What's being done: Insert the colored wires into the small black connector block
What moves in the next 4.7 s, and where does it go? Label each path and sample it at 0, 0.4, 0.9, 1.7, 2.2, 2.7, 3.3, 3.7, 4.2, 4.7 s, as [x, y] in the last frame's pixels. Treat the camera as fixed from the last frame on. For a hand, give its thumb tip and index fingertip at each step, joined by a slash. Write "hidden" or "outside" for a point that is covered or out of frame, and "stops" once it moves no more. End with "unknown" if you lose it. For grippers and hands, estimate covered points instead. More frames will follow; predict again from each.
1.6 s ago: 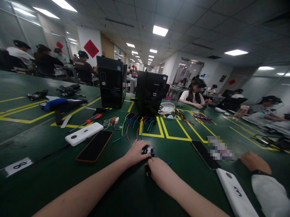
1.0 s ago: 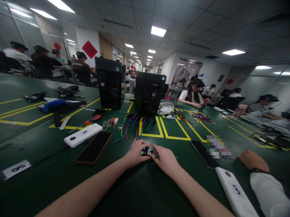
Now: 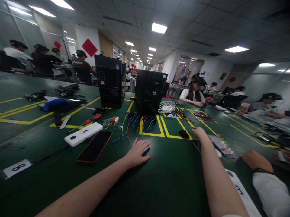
short green wire: hidden hidden hidden hidden hidden hidden [195, 145] [193, 144] [191, 143] [190, 143]
right hand: [192, 130]/[192, 131] [188, 129]/[187, 128] [185, 131]/[184, 129] [183, 132]/[181, 131] [191, 130]/[191, 133] [191, 134]/[189, 133] [190, 134]/[188, 133] [189, 134]/[187, 133] [192, 132]/[190, 132] [189, 132]/[188, 131]

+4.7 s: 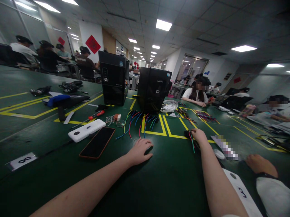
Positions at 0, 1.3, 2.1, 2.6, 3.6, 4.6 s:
small black connector block: [188, 134] [188, 134] [184, 135] [149, 151] stops
short red wire: [190, 137] [190, 137] [189, 143] [162, 160] hidden [156, 163]
short green wire: [193, 143] [191, 142] [192, 148] [169, 164] [174, 154] [156, 146]
left hand: [153, 155]/[154, 147] [153, 155]/[155, 147] [152, 155]/[155, 146] [154, 160]/[155, 147] [153, 155]/[150, 148] [153, 154]/[149, 146]
right hand: [192, 132]/[191, 131] [192, 134]/[191, 136] [187, 133]/[186, 133] [154, 150]/[151, 148] [156, 149]/[152, 149] [159, 146]/[156, 146]

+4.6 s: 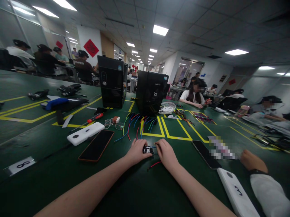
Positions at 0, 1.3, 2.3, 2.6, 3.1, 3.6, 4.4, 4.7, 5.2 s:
small black connector block: [148, 150] [149, 148] [149, 148] [148, 148] [151, 150] [152, 151] [185, 135] stops
left hand: [151, 155]/[147, 147] [151, 153]/[148, 146] [151, 153]/[149, 144] [151, 153]/[149, 143] [152, 156]/[155, 141] [151, 157]/[156, 142] [152, 159]/[156, 142] [152, 159]/[156, 144] [152, 159]/[156, 149]
right hand: [157, 146]/[154, 147] [156, 158]/[150, 159] [161, 162]/[155, 161] [162, 161]/[157, 159] [160, 156]/[160, 154] [154, 156]/[156, 152] [183, 134]/[185, 136] unknown

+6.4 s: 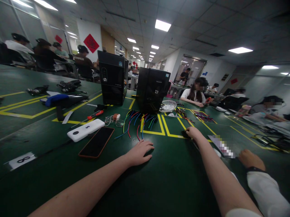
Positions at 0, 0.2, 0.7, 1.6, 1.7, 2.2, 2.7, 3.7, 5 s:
small black connector block: [186, 134] [187, 134] [186, 134] [187, 134] [187, 134] [187, 134] [187, 134] [186, 134] [149, 148]
short red wire: hidden [193, 142] [194, 142] [192, 143] [192, 143] [192, 143] [192, 143] [194, 143] [171, 148]
short green wire: hidden hidden hidden [190, 144] [190, 144] [190, 144] [190, 144] [192, 144] [175, 151]
left hand: [153, 157]/[156, 150] [152, 157]/[156, 150] [152, 157]/[156, 149] [152, 157]/[156, 150] [152, 157]/[156, 150] [152, 157]/[156, 150] [153, 157]/[157, 149] [152, 156]/[156, 149] [152, 153]/[152, 146]
right hand: [187, 132]/[186, 133] [193, 131]/[192, 130] [190, 134]/[188, 132] [189, 127]/[189, 128] [187, 126]/[188, 126] [191, 129]/[192, 127] [193, 132]/[196, 127] [190, 131]/[190, 133] [155, 149]/[152, 149]

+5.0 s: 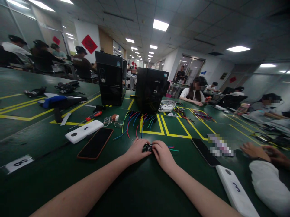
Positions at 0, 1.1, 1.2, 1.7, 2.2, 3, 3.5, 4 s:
small black connector block: [148, 148] [148, 147] [148, 148] [147, 148] [146, 147] [148, 148] [171, 137] [186, 132]
short red wire: [169, 148] [154, 159] [154, 159] [154, 159] [152, 158] hidden hidden hidden
short green wire: [174, 151] [157, 145] [156, 145] [171, 147] hidden hidden hidden hidden
left hand: [151, 153]/[150, 145] [150, 152]/[149, 145] [150, 152]/[149, 145] [150, 153]/[149, 145] [150, 152]/[150, 145] [150, 152]/[150, 145] [149, 151]/[151, 138] [149, 151]/[152, 142]
right hand: [154, 149]/[151, 149] [161, 144]/[158, 144] [160, 147]/[157, 145] [152, 145]/[151, 146] [155, 158]/[150, 155] [158, 157]/[156, 154] [171, 139]/[175, 141] unknown

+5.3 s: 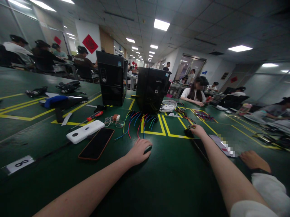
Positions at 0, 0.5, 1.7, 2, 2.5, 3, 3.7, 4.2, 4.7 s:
short blue wire: hidden hidden hidden hidden hidden [197, 144] [197, 145] [188, 144] [186, 143]
right hand: [191, 130]/[190, 128] [189, 131]/[188, 129] [187, 129]/[186, 128] [187, 129]/[186, 127] [186, 129]/[185, 130] [189, 130]/[188, 133] [189, 131]/[188, 133] [186, 131]/[185, 133] [196, 132]/[193, 131]

